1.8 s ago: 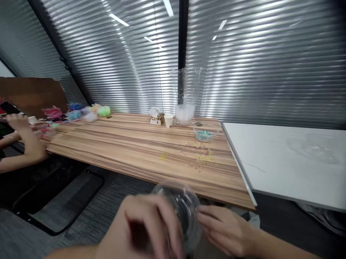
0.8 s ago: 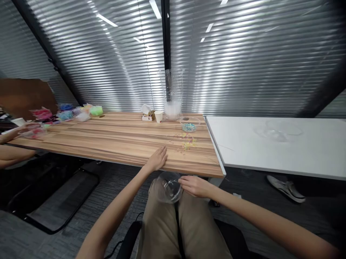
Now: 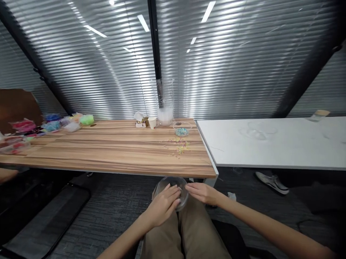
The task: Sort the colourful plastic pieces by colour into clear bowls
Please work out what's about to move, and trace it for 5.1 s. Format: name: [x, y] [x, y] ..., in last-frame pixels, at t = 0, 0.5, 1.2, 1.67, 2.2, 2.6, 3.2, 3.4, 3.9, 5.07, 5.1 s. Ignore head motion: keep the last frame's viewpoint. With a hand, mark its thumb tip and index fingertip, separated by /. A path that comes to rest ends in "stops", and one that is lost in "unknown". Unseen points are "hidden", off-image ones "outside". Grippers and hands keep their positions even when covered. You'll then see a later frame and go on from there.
clear plastic bowl: [172, 194] [208, 166] [197, 139] stops
bunch of yellow plastic pieces: hidden [201, 161] [193, 139] stops
left hand: [179, 200]/[185, 192] [181, 163]/[181, 151] [169, 160]/[171, 147] [165, 161]/[165, 145] [161, 158]/[166, 151] [166, 152]/[168, 153] [166, 154]/[167, 154] [166, 154]/[166, 154] [167, 146]/[169, 148] [165, 149]/[167, 152] [165, 149]/[167, 152]
right hand: [194, 194]/[188, 194] [229, 175]/[219, 171] [211, 144]/[207, 144] [194, 159]/[188, 155] [170, 154]/[167, 153] [168, 155]/[168, 154] [168, 154]/[167, 155] [169, 153]/[168, 155] [177, 145]/[172, 147] [191, 153]/[185, 149] [191, 154]/[185, 150]

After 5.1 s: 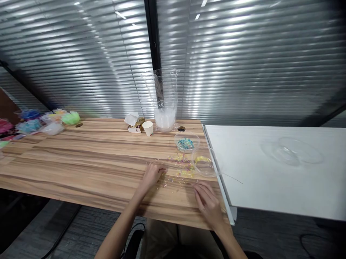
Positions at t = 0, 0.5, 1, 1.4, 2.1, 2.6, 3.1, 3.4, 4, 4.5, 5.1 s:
left hand: [163, 171]/[165, 174] [157, 173]/[164, 172] [159, 173]/[164, 175] [162, 167]/[166, 170] [194, 160]/[198, 161] [180, 208]/[183, 188] [181, 207]/[184, 186] [187, 209]/[190, 188] [171, 210]/[176, 189] [171, 201]/[173, 180] [176, 194]/[179, 177]
right hand: [198, 192]/[190, 186] [195, 191]/[187, 187] [195, 191]/[187, 187] [194, 190]/[186, 186] [200, 188]/[193, 182] [191, 197]/[183, 186] [194, 197]/[187, 188] [195, 195]/[188, 184] [189, 190]/[185, 185] [189, 191]/[183, 184] [185, 194]/[180, 181]

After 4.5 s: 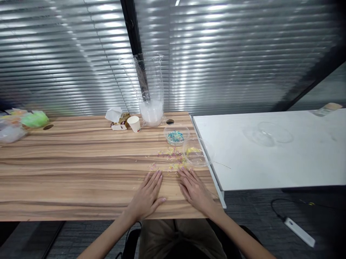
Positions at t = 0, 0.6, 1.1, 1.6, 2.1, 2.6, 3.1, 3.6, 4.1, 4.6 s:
left hand: [165, 198]/[166, 176] [170, 189]/[172, 172] [169, 189]/[170, 172] [169, 187]/[171, 171] [170, 189]/[174, 173] [171, 193]/[172, 173] [172, 196]/[174, 177] [175, 182]/[180, 174] [178, 180]/[181, 179] [176, 182]/[179, 173]
right hand: [182, 184]/[176, 179] [179, 188]/[173, 176] [177, 190]/[172, 178] [178, 190]/[171, 179] [179, 189]/[173, 176] [179, 189]/[173, 175] [176, 193]/[171, 177] [180, 187]/[176, 172] stops

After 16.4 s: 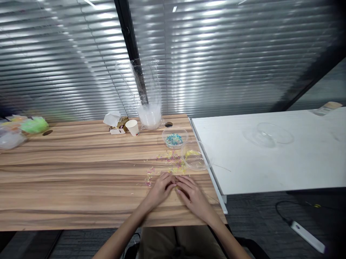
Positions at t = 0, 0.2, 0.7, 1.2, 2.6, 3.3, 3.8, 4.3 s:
left hand: [175, 183]/[177, 186] [176, 183]/[177, 186] [176, 183]/[177, 186] [176, 183]/[177, 187] [175, 186]/[179, 188] [168, 183]/[175, 180] [150, 199]/[156, 187] [145, 203]/[144, 185]
right hand: [179, 190]/[172, 183] [179, 190]/[173, 183] [179, 190]/[173, 183] [179, 190]/[173, 183] [181, 189]/[173, 184] [184, 189]/[173, 182] [179, 195]/[169, 187] [169, 207]/[163, 188]

